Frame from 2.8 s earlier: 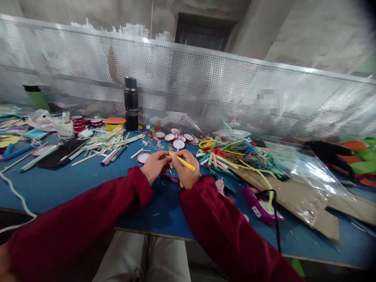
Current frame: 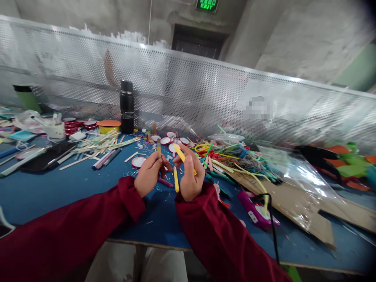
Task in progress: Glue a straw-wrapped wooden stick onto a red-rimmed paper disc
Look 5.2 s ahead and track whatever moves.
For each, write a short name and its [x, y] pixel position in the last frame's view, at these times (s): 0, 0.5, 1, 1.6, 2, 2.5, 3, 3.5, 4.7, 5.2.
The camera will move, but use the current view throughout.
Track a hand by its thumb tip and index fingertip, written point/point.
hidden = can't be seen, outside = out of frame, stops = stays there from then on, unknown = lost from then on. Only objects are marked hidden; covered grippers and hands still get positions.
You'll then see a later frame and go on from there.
yellow marker pen: [184, 158] [178, 167] [177, 167] [179, 166] [177, 166] [176, 166] [182, 162] [177, 164] [182, 163] [178, 163]
flat wooden stick: [159, 151] [161, 152] [163, 152] [160, 152] [163, 153] [163, 152] [162, 153] [170, 151] [174, 151] [170, 151]
left hand: [167, 159]/[166, 163] [168, 160]/[164, 164] [172, 161]/[169, 164] [169, 159]/[166, 161] [171, 160]/[168, 164] [170, 160]/[166, 165] [169, 158]/[168, 161] [174, 160]/[175, 170] [176, 168]/[173, 174] [176, 163]/[172, 169]
right hand: [189, 158]/[180, 147] [174, 161]/[173, 164] [173, 161]/[173, 165] [176, 160]/[176, 164] [175, 161]/[173, 164] [173, 162]/[172, 164] [175, 156]/[171, 155] [169, 159]/[166, 161] [175, 154]/[173, 163] [170, 158]/[169, 163]

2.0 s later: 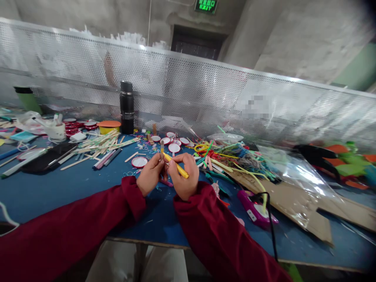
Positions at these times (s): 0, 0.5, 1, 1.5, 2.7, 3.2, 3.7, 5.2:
yellow marker pen: [176, 165] [175, 165] [181, 161] [176, 163] [181, 162] [178, 162] [184, 162] [182, 163]
flat wooden stick: [162, 153] [162, 152] [161, 153] [169, 151] [174, 151] [169, 151] [163, 153] [165, 156]
left hand: [170, 159]/[168, 163] [169, 160]/[165, 165] [168, 157]/[167, 161] [173, 160]/[174, 170] [175, 168]/[172, 174] [175, 162]/[171, 168] [173, 160]/[169, 163] [174, 164]/[170, 164]
right hand: [174, 161]/[172, 163] [173, 162]/[171, 164] [174, 155]/[170, 155] [168, 158]/[166, 160] [174, 154]/[173, 163] [169, 158]/[168, 163] [181, 156]/[174, 152] [177, 159]/[176, 161]

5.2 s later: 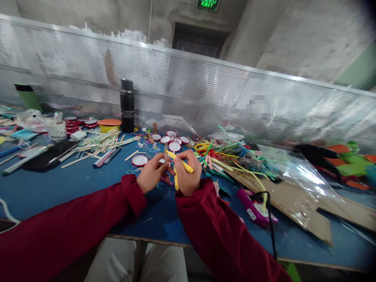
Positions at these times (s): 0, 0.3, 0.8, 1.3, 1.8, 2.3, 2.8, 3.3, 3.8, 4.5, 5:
left hand: [175, 163]/[170, 162] [175, 163]/[171, 163] [174, 163]/[170, 162] [175, 163]/[171, 163] [175, 163]/[171, 164] [170, 158]/[168, 163] [165, 162]/[156, 170] [173, 161]/[173, 166] [173, 163]/[172, 173] [172, 174]/[176, 170] [176, 168]/[175, 169]
right hand: [178, 158]/[177, 160] [178, 158]/[177, 161] [179, 158]/[177, 160] [179, 158]/[178, 161] [179, 158]/[178, 161] [179, 153]/[175, 149] [166, 161]/[167, 161] [170, 157]/[167, 158] [170, 157]/[171, 161] stops

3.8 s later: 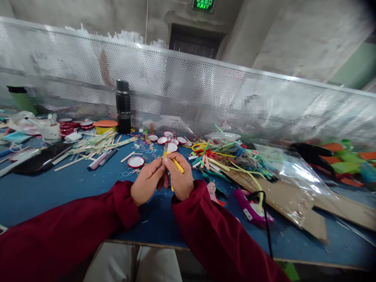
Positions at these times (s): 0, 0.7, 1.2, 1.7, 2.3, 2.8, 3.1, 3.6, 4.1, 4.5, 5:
left hand: [168, 164]/[167, 174] [167, 176]/[171, 171] [170, 169]/[170, 170] [164, 155]/[163, 164] [165, 160]/[161, 169] [165, 160]/[162, 169] [166, 162]/[162, 171] [167, 162]/[162, 170] [166, 161]/[162, 170] [167, 161]/[163, 170] [171, 163]/[165, 170]
right hand: [164, 158]/[166, 162] [166, 156]/[167, 161] [166, 157]/[167, 161] [174, 154]/[170, 150] [171, 158]/[171, 164] [171, 158]/[171, 163] [171, 158]/[172, 163] [172, 158]/[172, 163] [173, 157]/[173, 163] [174, 158]/[174, 163] [163, 158]/[162, 162]

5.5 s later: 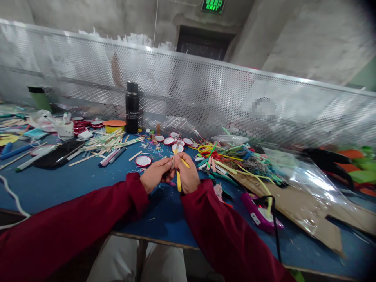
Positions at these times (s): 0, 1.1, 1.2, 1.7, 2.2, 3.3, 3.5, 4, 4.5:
left hand: [178, 161]/[175, 168] [176, 161]/[172, 170] [177, 162]/[174, 170] [174, 161]/[171, 167] [169, 165]/[163, 172] [179, 164]/[177, 169] [177, 170]/[177, 167] [179, 161]/[176, 171] [178, 161]/[175, 178]

